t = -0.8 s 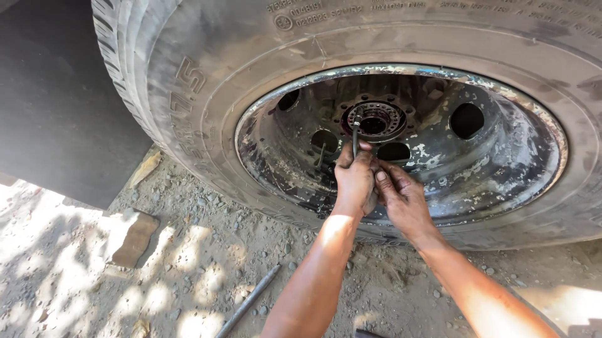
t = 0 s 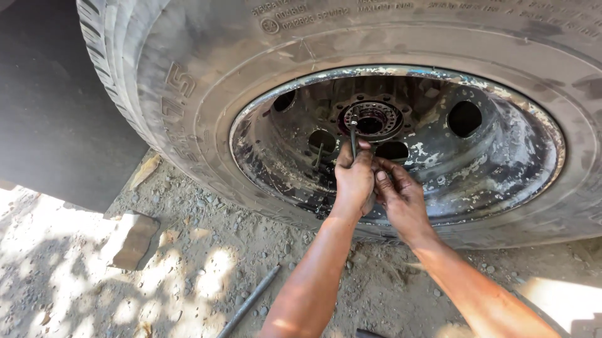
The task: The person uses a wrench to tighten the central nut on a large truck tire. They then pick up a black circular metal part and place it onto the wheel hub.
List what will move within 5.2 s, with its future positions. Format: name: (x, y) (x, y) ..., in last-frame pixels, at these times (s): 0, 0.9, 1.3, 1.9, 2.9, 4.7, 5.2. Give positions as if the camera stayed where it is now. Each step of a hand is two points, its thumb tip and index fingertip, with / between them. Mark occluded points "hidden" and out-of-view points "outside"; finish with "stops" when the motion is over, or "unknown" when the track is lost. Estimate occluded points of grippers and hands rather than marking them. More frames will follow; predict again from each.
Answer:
bent metal wrench: (354, 144) (356, 150) (392, 207) outside outside hidden hidden
left hand: (364, 155)/(368, 146) (365, 159)/(368, 150) (404, 236)/(408, 226) (443, 318)/(434, 314) (421, 319)/(411, 313) (398, 311)/(397, 289) (546, 301)/(554, 295)
right hand: (378, 170)/(372, 158) (379, 177)/(372, 166) (415, 259)/(410, 226) outside outside outside outside

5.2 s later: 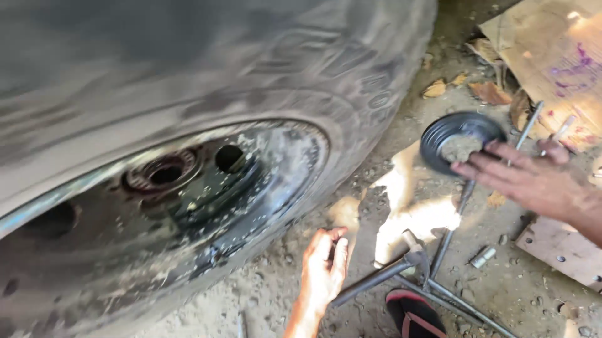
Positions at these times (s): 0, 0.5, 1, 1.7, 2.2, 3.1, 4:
black circular metal ring: (462, 144) (260, 289) (117, 290) (146, 225) (149, 210) (148, 209) (143, 215)
left hand: (344, 243)/(346, 232) (254, 303)/(256, 282) (122, 299)/(122, 289) (123, 240)/(117, 242) (127, 226)/(114, 231) (149, 225)/(127, 222) (149, 226)/(127, 215)
right hand: (499, 162)/(456, 166) (352, 305)/(291, 305) (184, 223)/(174, 207) (186, 185)/(192, 187) (188, 179)/(196, 178) (187, 197)/(197, 183) (163, 229)/(146, 172)

